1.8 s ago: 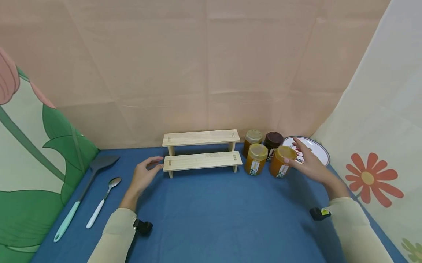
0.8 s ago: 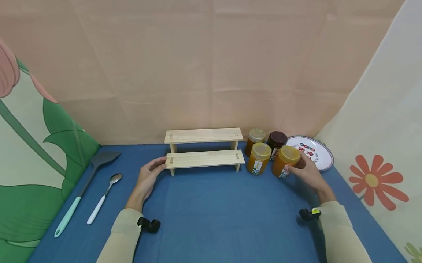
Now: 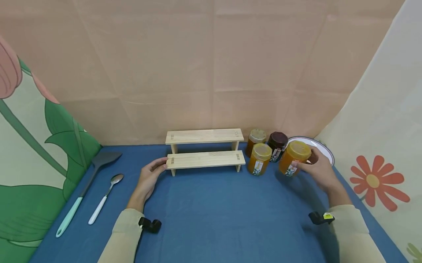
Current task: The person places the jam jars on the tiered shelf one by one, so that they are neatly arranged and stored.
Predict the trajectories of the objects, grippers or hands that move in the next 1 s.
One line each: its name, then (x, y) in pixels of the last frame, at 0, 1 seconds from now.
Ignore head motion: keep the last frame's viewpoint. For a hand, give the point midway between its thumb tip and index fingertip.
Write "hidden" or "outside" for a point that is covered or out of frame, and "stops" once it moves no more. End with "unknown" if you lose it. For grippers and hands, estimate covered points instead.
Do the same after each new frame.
orange jam jar with yellow lid: (294, 159) (269, 134)
right hand: (294, 153) (268, 127)

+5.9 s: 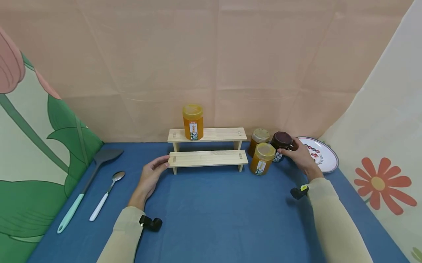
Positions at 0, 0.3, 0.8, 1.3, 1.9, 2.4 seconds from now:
dark purple jam jar: (280, 145) (280, 145) (281, 146) (285, 142) (289, 132) (279, 125)
right hand: (279, 142) (277, 143) (280, 143) (283, 139) (287, 129) (278, 122)

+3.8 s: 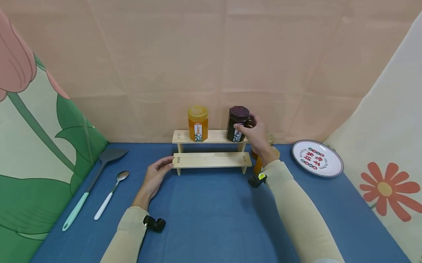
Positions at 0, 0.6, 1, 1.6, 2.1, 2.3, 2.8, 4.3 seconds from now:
yellow jam jar with pale lid: (259, 164) (259, 164) (259, 164) (259, 164) (259, 164) (259, 164) (259, 164) (268, 160)
right hand: (237, 119) (230, 119) (229, 119) (229, 119) (241, 121) (253, 125) (271, 144) (265, 155)

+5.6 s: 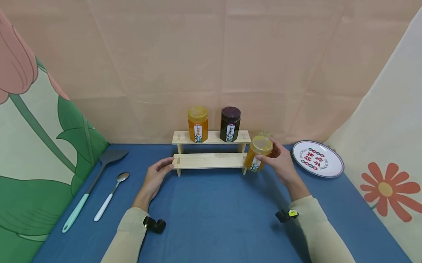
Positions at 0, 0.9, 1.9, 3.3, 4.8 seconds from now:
yellow jam jar with pale lid: (258, 154) (228, 153) (209, 152) (201, 151) (198, 150)
right hand: (257, 146) (226, 145) (206, 144) (204, 149) (202, 148)

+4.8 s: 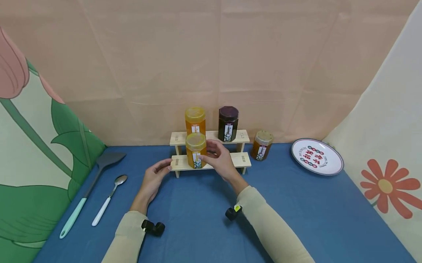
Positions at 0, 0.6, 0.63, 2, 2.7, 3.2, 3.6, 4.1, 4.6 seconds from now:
right hand: (200, 148) (234, 148) (236, 147) (263, 139) (261, 141) (264, 141) (268, 139) (268, 137) (260, 142)

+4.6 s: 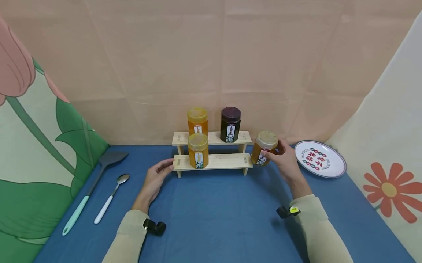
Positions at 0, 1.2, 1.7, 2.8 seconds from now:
amber-brown jam jar: (264, 148) (234, 152) (233, 152) (230, 150)
right hand: (262, 143) (232, 147) (236, 148) (233, 146)

